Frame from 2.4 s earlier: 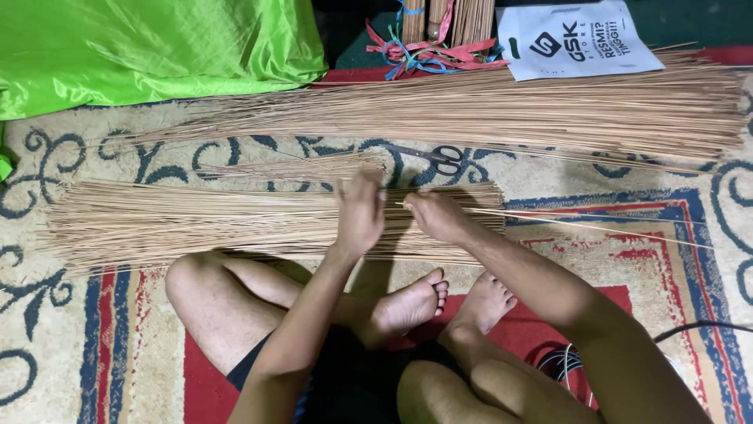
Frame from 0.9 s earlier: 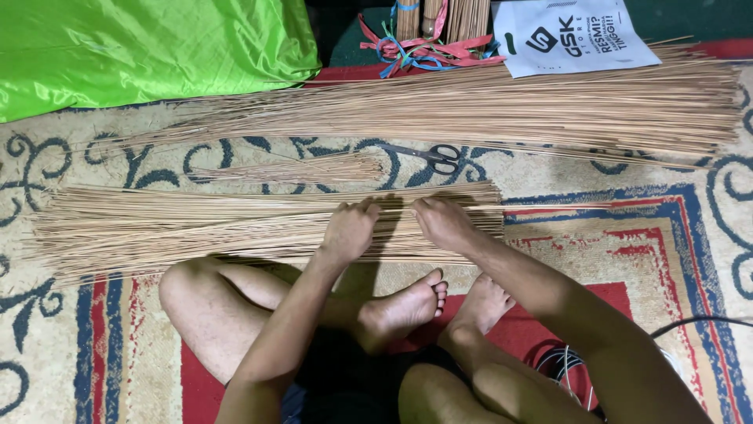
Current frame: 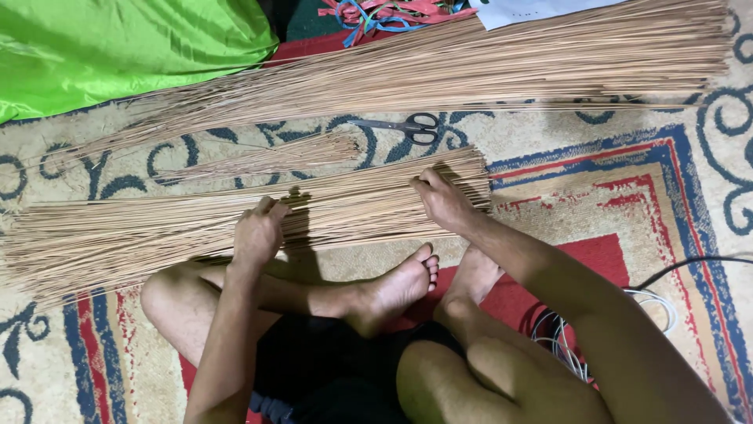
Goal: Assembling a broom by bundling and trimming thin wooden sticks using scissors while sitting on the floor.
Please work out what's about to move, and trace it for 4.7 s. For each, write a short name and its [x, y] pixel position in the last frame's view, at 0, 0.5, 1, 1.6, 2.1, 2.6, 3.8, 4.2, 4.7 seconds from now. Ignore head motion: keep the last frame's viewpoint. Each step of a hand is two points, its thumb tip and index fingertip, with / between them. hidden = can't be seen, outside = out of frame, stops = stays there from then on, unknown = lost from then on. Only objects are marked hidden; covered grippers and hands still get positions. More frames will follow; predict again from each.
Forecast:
thin wooden stick: hidden hidden hidden hidden hidden hidden [374, 159] [371, 173] [360, 170]
left hand: [282, 216]/[284, 216] [290, 216]/[287, 209] [294, 217]/[291, 209] [307, 153]/[304, 150] [299, 124]/[296, 120] [292, 116]/[291, 119] [297, 184]/[305, 181] [360, 176]/[363, 178] [305, 187]/[311, 186]
right hand: [420, 193]/[414, 187] [420, 190]/[417, 188] [418, 188]/[417, 179] [372, 137]/[372, 129] [347, 118]/[348, 111] [345, 121]/[346, 113] [405, 158]/[404, 156] [387, 175]/[385, 172] [434, 162]/[433, 160]

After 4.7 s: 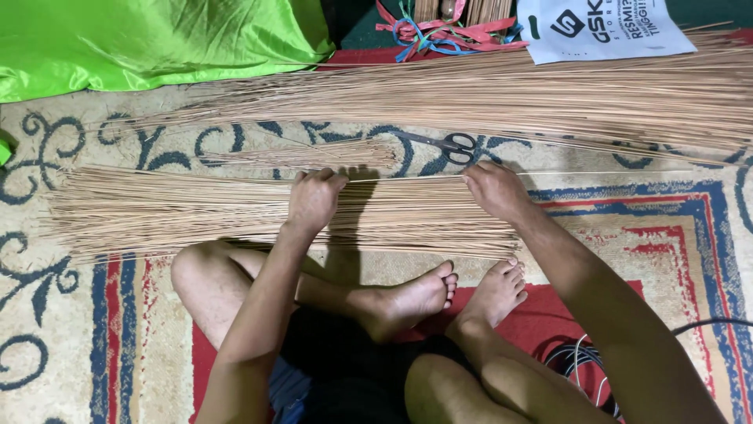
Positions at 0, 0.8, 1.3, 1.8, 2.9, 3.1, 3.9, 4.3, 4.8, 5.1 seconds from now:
thin wooden stick: [394, 178] [351, 182] [319, 186] [295, 191] [306, 201] [303, 201] [316, 185] [316, 184] [313, 178] [331, 185]
left hand: [340, 186]/[345, 186] [365, 191]/[366, 195] [371, 194]/[370, 198] [408, 207]/[409, 205] [424, 203]/[425, 204] [424, 203]/[424, 204] [421, 173]/[423, 174] [417, 171]/[420, 173] [411, 175]/[412, 173] [430, 191]/[430, 195]
right hand: [467, 181]/[466, 180] [450, 192]/[448, 192] [453, 197]/[451, 196] [432, 212]/[430, 211] [512, 200]/[515, 203] [510, 202]/[510, 201] [520, 156]/[531, 146] [519, 150]/[535, 141] [520, 149]/[543, 134] [448, 190]/[445, 178]

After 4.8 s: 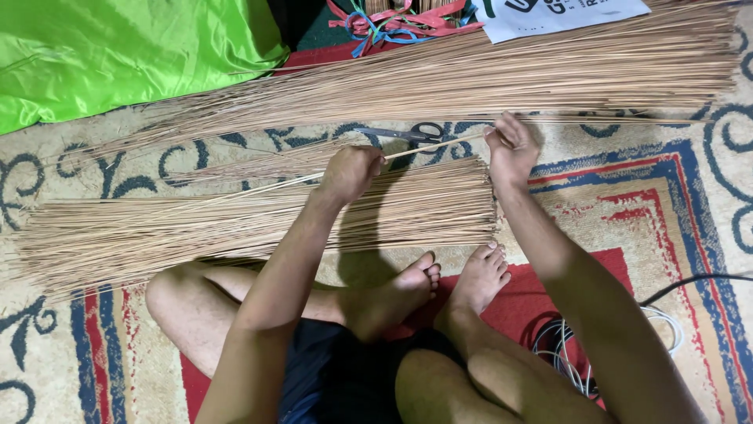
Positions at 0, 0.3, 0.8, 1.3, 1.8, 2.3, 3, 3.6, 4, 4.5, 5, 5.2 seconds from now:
thin wooden stick: [280, 185] [300, 190] [316, 189] [355, 178] [391, 180] [414, 187] [440, 186] [467, 180] [488, 182] [484, 189] [460, 194] [451, 190]
left hand: [379, 170]/[380, 168] [400, 184]/[402, 187] [376, 189]/[375, 191] [354, 192]/[357, 191] [366, 195]/[368, 192] [383, 199]/[386, 197] [387, 199]/[387, 195] [341, 199]/[343, 200] [345, 210]/[350, 210] [333, 201]/[336, 204] [357, 210]/[347, 197] [338, 184]/[330, 167]
right hand: [484, 131]/[505, 113] [418, 180]/[414, 169] [442, 189]/[437, 187] [448, 182]/[448, 179] [428, 186]/[423, 183] [405, 197]/[403, 195] [408, 195]/[403, 193] [443, 186]/[444, 190] [449, 192]/[448, 199] [391, 201]/[386, 205] [368, 186]/[367, 197] [361, 187]/[361, 194]

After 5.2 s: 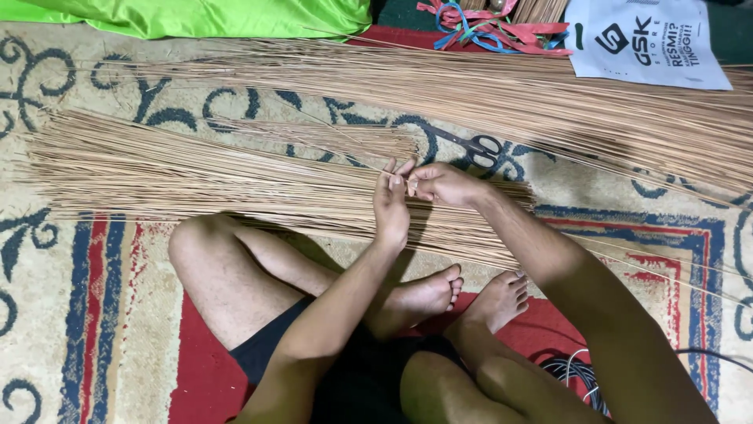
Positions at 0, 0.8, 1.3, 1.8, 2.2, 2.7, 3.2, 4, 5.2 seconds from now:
black-handled scissors: [467, 145] [464, 147] [444, 149] [417, 157] [411, 155] [410, 155] [455, 134] [472, 144] [472, 144]
thin wooden stick: [512, 216] [494, 213] [475, 216] [474, 216] [472, 215] [506, 225] [531, 228] [549, 235] [527, 220]
left hand: [398, 178]/[393, 158] [385, 172]/[380, 155] [386, 168]/[387, 155] [391, 171]/[390, 154] [392, 173]/[391, 153] [390, 175]/[392, 160] [379, 179]/[381, 168] [354, 162]/[351, 151] [391, 203]/[395, 202]
right hand: [416, 186]/[415, 193] [479, 168]/[485, 155] [453, 182]/[469, 154] [429, 171]/[451, 162] [424, 170]/[442, 161] [423, 170]/[434, 153] [469, 155]/[472, 140] [439, 198]/[436, 205] [459, 211]/[455, 213]

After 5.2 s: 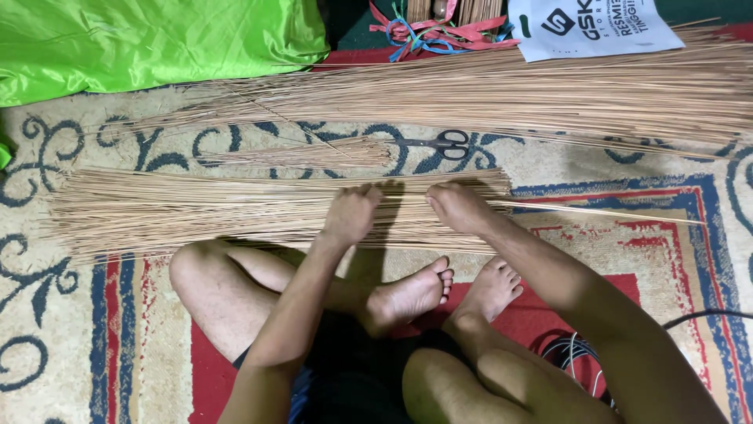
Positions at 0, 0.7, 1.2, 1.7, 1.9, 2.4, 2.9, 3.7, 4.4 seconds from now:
thin wooden stick: [500, 204] [418, 196] [369, 199] [313, 205] [308, 209] hidden hidden hidden hidden
left hand: [371, 209]/[375, 207] [368, 210]/[373, 208] [354, 207]/[358, 203] [362, 211]/[365, 211] [362, 213]/[363, 214] [370, 214]/[371, 204] [335, 161]/[338, 155] [328, 148]/[330, 149] [335, 154]/[336, 150]
right hand: [434, 205]/[431, 208] [436, 202]/[436, 203] [453, 204]/[453, 204] [443, 209]/[440, 207] [451, 209]/[447, 206] [454, 211]/[454, 207] [446, 199]/[445, 191] [401, 150]/[402, 143] [397, 123]/[398, 122]

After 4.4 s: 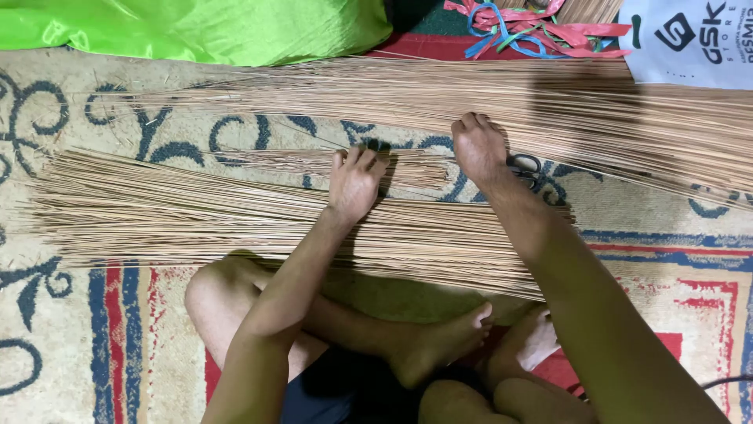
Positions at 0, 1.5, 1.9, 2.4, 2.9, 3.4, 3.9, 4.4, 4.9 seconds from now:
thin wooden stick: [429, 133] [476, 220] [454, 214] [408, 216] [365, 215] [338, 218] [338, 225] [344, 228] [352, 235]
left hand: [382, 171]/[385, 167] [451, 246]/[450, 242] [409, 227]/[410, 227] [451, 243]/[450, 242] [443, 246]/[443, 245] [423, 237]/[420, 234] [457, 239]/[464, 240] [466, 243]/[474, 242] [470, 232]/[476, 232]
right hand: [458, 137]/[459, 136] [502, 234]/[497, 231] [517, 229]/[515, 226] [482, 237]/[477, 234] [489, 240]/[485, 237] [516, 241]/[516, 238] [575, 256]/[571, 253] [577, 258]/[578, 255] [598, 241]/[600, 230]

